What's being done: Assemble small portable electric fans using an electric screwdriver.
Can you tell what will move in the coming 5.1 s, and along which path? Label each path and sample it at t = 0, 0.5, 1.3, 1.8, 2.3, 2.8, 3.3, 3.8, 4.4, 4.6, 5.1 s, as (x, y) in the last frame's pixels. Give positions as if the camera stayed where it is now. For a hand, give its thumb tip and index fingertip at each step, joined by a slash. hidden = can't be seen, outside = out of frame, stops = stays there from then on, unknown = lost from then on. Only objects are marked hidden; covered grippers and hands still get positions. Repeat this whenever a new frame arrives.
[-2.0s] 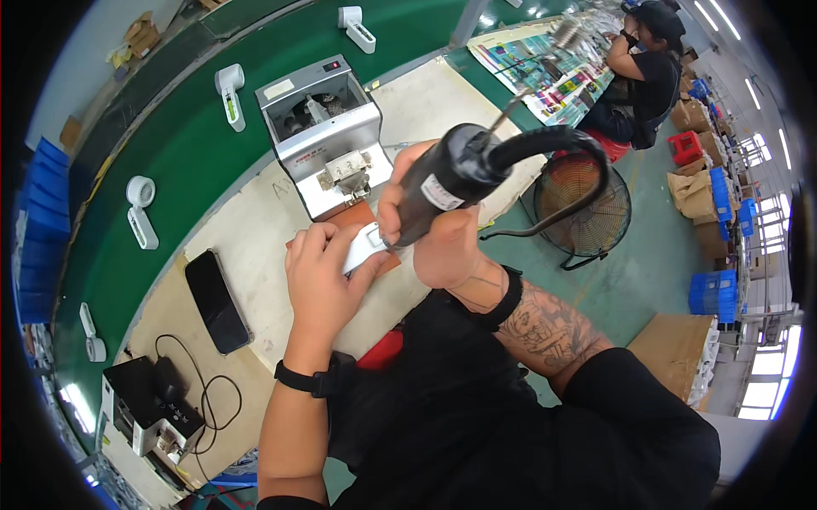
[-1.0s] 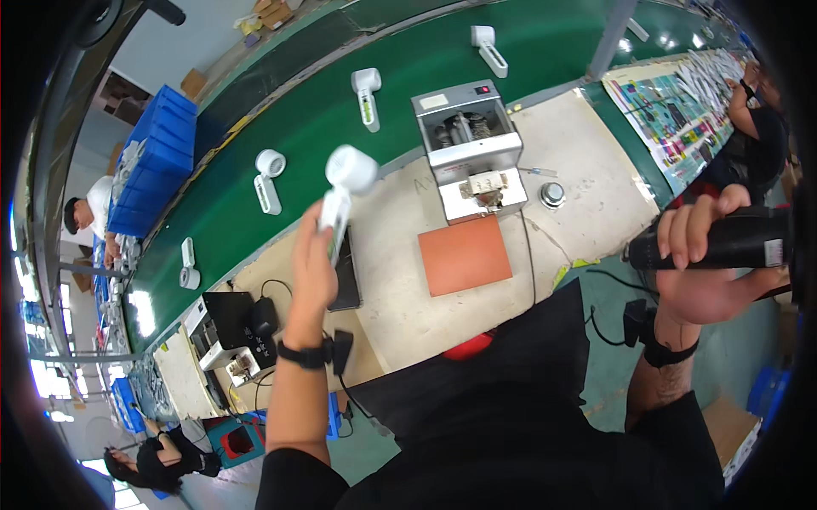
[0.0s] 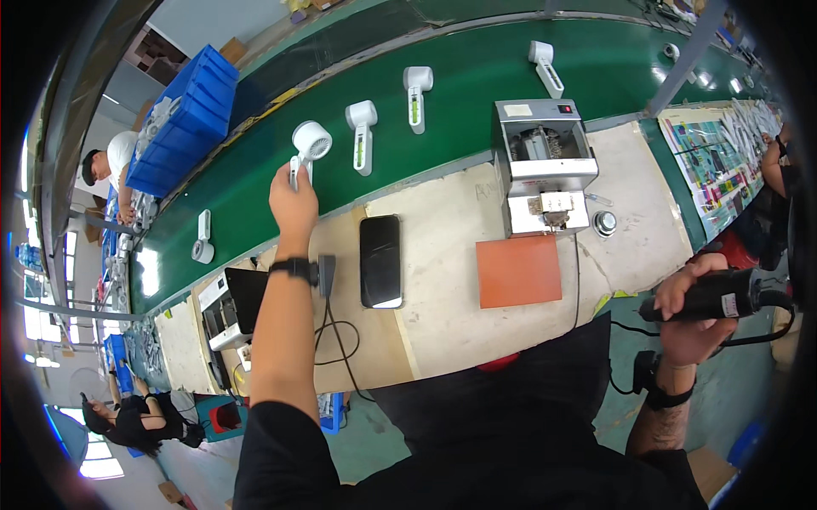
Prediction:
black electric screwdriver: (705, 296) (667, 184) (647, 192) (652, 207) (654, 228) (659, 231) (658, 229) (657, 230) (657, 237) (653, 239) (652, 219)
white handheld fan: (305, 154) (589, 291) (592, 266) (588, 262) (580, 265) (580, 261) (584, 256) (585, 257) (583, 260) (578, 261) (587, 264)
left hand: (312, 169)/(307, 167) (535, 294)/(541, 276) (559, 286)/(569, 273) (565, 280)/(566, 270) (564, 284)/(562, 271) (561, 283)/(564, 271) (562, 278)/(562, 268) (564, 282)/(567, 267) (563, 281)/(566, 268) (561, 282)/(564, 267) (563, 283)/(560, 258)
right hand: (741, 329)/(704, 271) (712, 212)/(629, 151) (676, 205)/(618, 170) (691, 227)/(616, 183) (695, 257)/(613, 204) (695, 265)/(615, 206) (698, 256)/(624, 203) (693, 266)/(615, 206) (691, 270)/(619, 209) (690, 273)/(619, 211) (689, 245)/(625, 194)

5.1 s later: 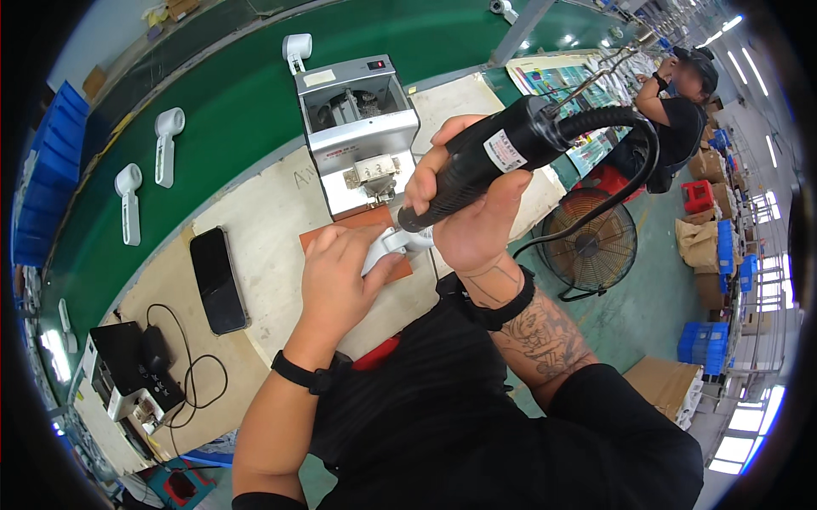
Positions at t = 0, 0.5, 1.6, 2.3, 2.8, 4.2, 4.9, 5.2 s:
black electric screwdriver: (479, 161) (437, 166) (484, 167) (486, 181) (490, 178) (475, 199) (589, 243) (592, 222)
white handheld fan: (393, 242) (389, 244) (388, 247) (390, 248) (392, 248) (390, 252) (345, 283) (147, 188)
left hand: (399, 261)/(387, 233) (398, 261)/(383, 235) (399, 266)/(381, 237) (401, 265)/(386, 238) (403, 265)/(388, 234) (407, 271)/(391, 235) (347, 303)/(328, 266) (153, 220)/(150, 203)
right hand: (542, 183)/(439, 139) (467, 206)/(400, 152) (547, 193)/(433, 144) (553, 198)/(440, 161) (561, 189)/(448, 156) (516, 240)/(426, 182) (711, 288)/(595, 168) (697, 251)/(594, 172)

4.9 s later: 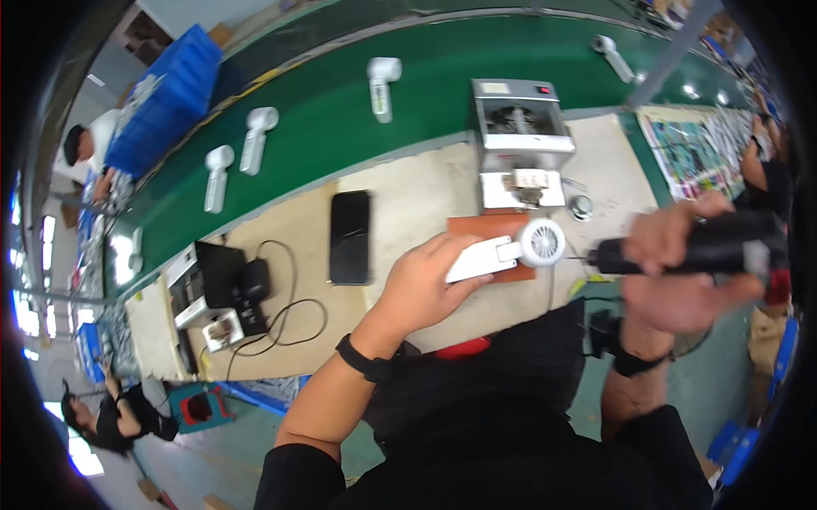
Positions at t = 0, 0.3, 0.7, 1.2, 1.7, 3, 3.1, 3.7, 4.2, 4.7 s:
black electric screwdriver: (689, 249) (691, 242) (695, 274) (678, 232) (659, 267) (618, 133) (616, 136) (604, 152) (623, 179) (614, 191)
white handheld fan: (507, 252) (317, 130) (296, 124) stops
white handheld fan: (257, 139) (257, 139) (250, 136) (280, 132) (381, 198) (528, 249) (528, 246) (529, 249) (531, 252) (524, 251)
left hand: (488, 277)/(482, 242) (314, 161)/(311, 147) (269, 127)/(249, 125) (280, 142)/(268, 139) (359, 205)/(366, 217) (531, 260)/(531, 243) (530, 255)/(530, 239) (532, 269)/(542, 249) (530, 265)/(530, 245) (532, 278)/(527, 247)
right hand: (760, 294)/(698, 199) (755, 274)/(696, 207) (733, 296)/(699, 253) (726, 257)/(678, 208) (708, 301)/(647, 242) (662, 140)/(582, 111) unknown

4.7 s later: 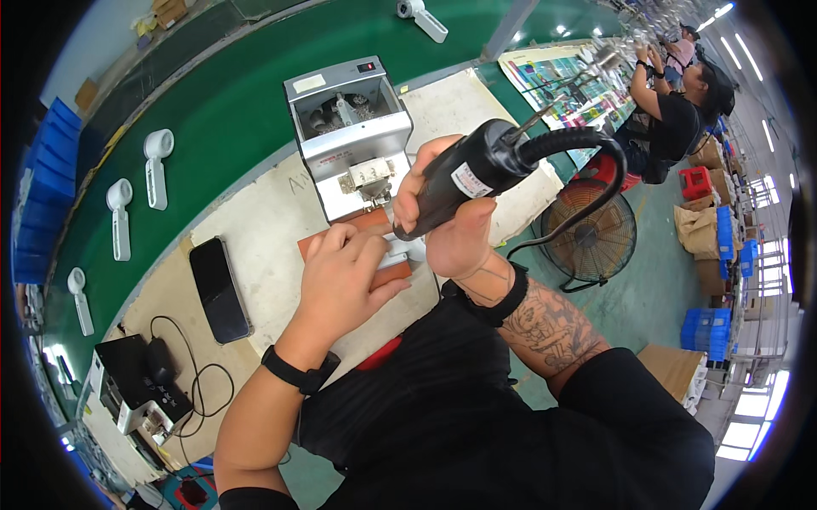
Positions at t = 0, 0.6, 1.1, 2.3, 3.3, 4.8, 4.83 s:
black electric screwdriver: (460, 178) (530, 155) (493, 139) (459, 106) (411, 129) (442, 192) (442, 192)
white handheld fan: (394, 251) (425, 281) (417, 274) (421, 278) (367, 244) stops
left hand: (405, 287)/(386, 257) (415, 291)/(430, 258) (411, 285)/(437, 259) (421, 297)/(421, 262) (374, 261)/(364, 233) (381, 261)/(371, 232) (380, 261)/(371, 232)
right hand: (500, 215)/(418, 159) (622, 191)/(476, 114) (577, 176)/(434, 108) (514, 131)/(402, 97) (466, 158)/(382, 107) (475, 232)/(399, 174) (475, 235)/(400, 175)

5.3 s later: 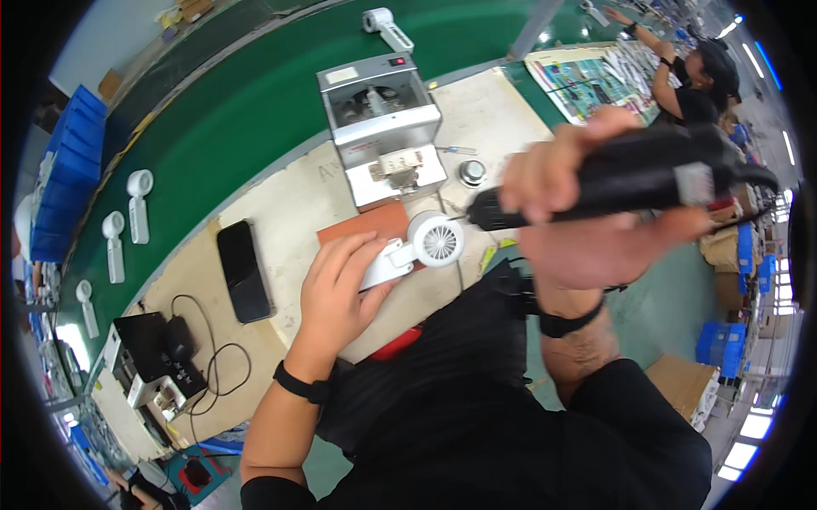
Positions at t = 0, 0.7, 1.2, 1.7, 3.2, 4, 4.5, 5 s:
black electric screwdriver: (606, 178) (548, 211) (548, 214) (540, 118) (471, 137) (445, 155) (464, 139) (494, 181)
white handheld fan: (408, 254) (153, 215) stops
white handheld fan: (138, 204) (138, 204) (143, 204) (391, 267) (409, 230) (403, 234) stops
left hand: (391, 280)/(379, 243) (201, 170)/(189, 158) (155, 215)/(147, 213) (378, 283)/(377, 257) (413, 258)/(416, 238) (412, 259)/(410, 237) (411, 256)/(392, 233) (410, 257)/(393, 235)
right hand: (708, 233)/(584, 120) (596, 224)/(552, 188) (590, 226)/(548, 192) (623, 154)/(479, 87) (522, 149)/(432, 122) (485, 177)/(410, 145) (510, 159)/(424, 123) (540, 212)/(444, 165)

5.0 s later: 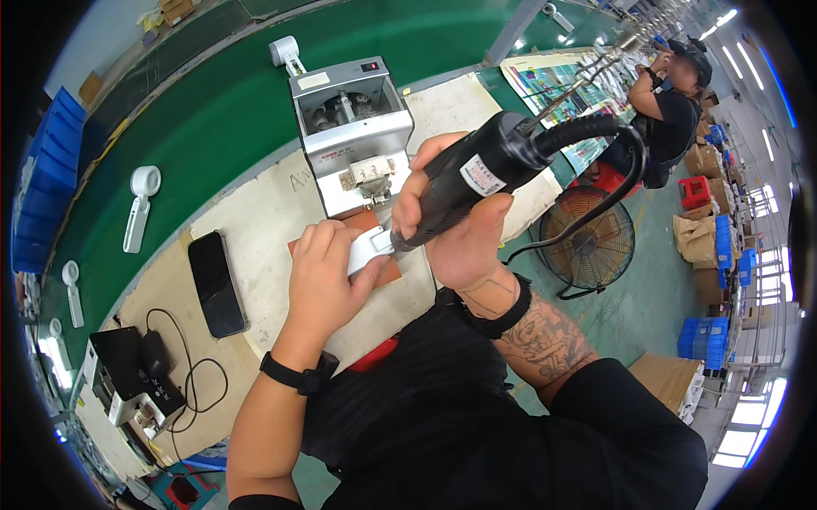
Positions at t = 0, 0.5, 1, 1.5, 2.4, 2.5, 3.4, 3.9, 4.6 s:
black electric screwdriver: (468, 178) (440, 204) (636, 194) (601, 221) (532, 98) (508, 88) (440, 148) (407, 170) (447, 149)
white handheld fan: (375, 245) (373, 246) (221, 212) (154, 156) stops
white handheld fan: (288, 57) (288, 57) (288, 57) (289, 49) (407, 248) (404, 254) (380, 244) (370, 247) (381, 249)
left hand: (384, 263)/(366, 240) (385, 268)/(370, 243) (232, 240)/(209, 217) (283, 67)/(255, 85) (366, 278)/(367, 251) (366, 274)/(367, 248) (379, 269)/(387, 251) (378, 269)/(386, 252) (381, 265)/(368, 237)
right hand: (520, 208)/(417, 164) (475, 250)/(404, 185) (701, 230)/(620, 159) (633, 244)/(576, 207) (624, 131)/(468, 74) (596, 119)/(448, 73) (484, 159)/(400, 129) (436, 207)/(374, 162) (492, 164)/(405, 130)

